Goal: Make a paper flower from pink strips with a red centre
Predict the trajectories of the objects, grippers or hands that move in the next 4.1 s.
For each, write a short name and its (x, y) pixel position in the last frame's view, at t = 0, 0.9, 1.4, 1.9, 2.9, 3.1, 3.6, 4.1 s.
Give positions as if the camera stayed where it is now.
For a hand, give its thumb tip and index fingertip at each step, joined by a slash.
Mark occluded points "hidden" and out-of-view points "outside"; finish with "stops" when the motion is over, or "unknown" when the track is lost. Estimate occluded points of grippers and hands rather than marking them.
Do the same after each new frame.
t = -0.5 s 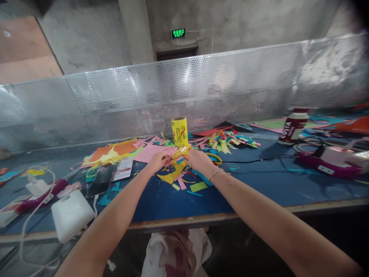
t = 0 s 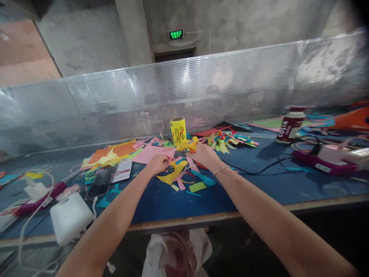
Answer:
yellow hot glue gun: (190, 145) (193, 144) (192, 144) (192, 144) (182, 152) (182, 153) (182, 153) (187, 151)
left hand: (167, 163)/(169, 166) (156, 157)/(158, 158) (155, 158)/(160, 156) unknown
right hand: (186, 154)/(192, 148) (188, 151)/(195, 148) (187, 151)/(194, 148) (187, 151)/(194, 146) (186, 158)/(190, 156) (186, 158)/(189, 157) (185, 158)/(189, 156) (188, 157)/(193, 155)

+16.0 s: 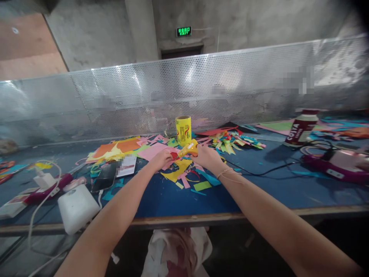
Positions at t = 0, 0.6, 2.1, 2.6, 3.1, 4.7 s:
yellow hot glue gun: (190, 148) (193, 145) (238, 149) stops
pink paper flower with red centre: (174, 155) (172, 155) (171, 158) (168, 160) stops
left hand: (172, 158)/(173, 162) (170, 160)/(171, 163) (176, 160)/(174, 154) (170, 162)/(170, 154) stops
right hand: (191, 155)/(198, 151) (193, 151)/(200, 149) (202, 145)/(201, 142) unknown

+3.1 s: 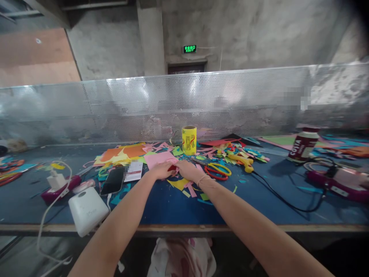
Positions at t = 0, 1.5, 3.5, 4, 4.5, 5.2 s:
left hand: (176, 172)/(177, 164) (176, 173)/(175, 163) (170, 174)/(168, 164) unknown
right hand: (180, 169)/(174, 166) (177, 169)/(176, 166) (174, 168)/(175, 169) (172, 171)/(170, 164) stops

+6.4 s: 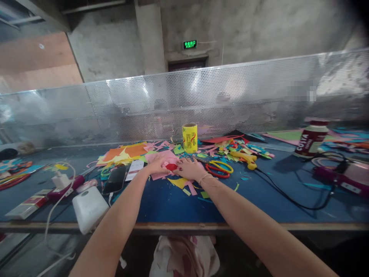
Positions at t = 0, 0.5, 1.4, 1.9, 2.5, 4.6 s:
pink paper flower with red centre: (171, 166) (172, 166) (172, 167) (173, 167) (172, 167) (174, 158)
left hand: (171, 173)/(170, 156) (164, 156)/(163, 157) (169, 155)/(171, 159) (177, 163)/(181, 158) (169, 165)/(165, 165) unknown
right hand: (174, 170)/(176, 164) (174, 169)/(175, 163) (178, 158)/(176, 157) (178, 157)/(175, 158) (185, 153)/(185, 160) (181, 154)/(182, 157)

